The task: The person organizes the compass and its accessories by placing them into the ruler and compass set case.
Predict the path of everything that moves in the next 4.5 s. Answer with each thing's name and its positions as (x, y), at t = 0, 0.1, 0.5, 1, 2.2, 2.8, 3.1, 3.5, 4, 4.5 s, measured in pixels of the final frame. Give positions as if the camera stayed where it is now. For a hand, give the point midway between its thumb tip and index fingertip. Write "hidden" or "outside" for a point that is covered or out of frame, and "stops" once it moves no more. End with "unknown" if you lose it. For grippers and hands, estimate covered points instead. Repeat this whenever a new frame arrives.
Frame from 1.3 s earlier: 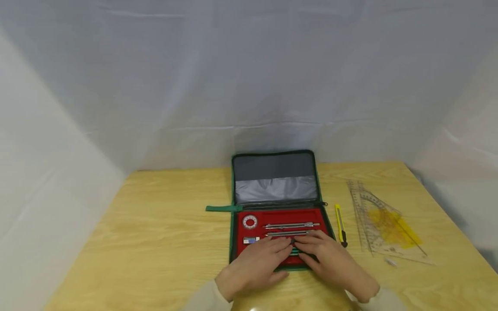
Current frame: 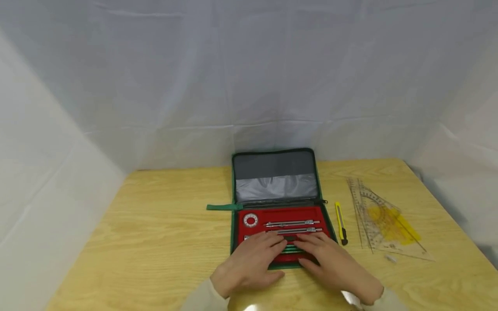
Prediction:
small silver pencil sharpener: (391, 258) (391, 258) hidden hidden (349, 240) (321, 232) (319, 235) stops
left hand: (278, 254) (279, 253) (290, 250) (304, 250) (294, 248) (289, 248) (290, 248) (300, 251) (311, 249) (301, 244)
right hand: (288, 248) (296, 244) (339, 235) (373, 249) (339, 238) (314, 231) (311, 236) (313, 235) (314, 238) (324, 227)

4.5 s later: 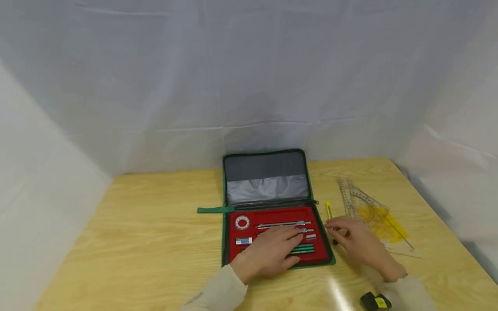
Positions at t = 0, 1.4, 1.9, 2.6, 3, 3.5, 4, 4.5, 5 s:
yellow utility knife: (331, 219) (328, 220) (313, 205) (285, 217) stops
left hand: (294, 245) (268, 237) (258, 232) (255, 230) (263, 229) (273, 226) (275, 227) (275, 226) (272, 222)
right hand: (316, 227) (327, 233) (313, 216) (290, 215) (294, 216) (288, 223) (287, 222) stops

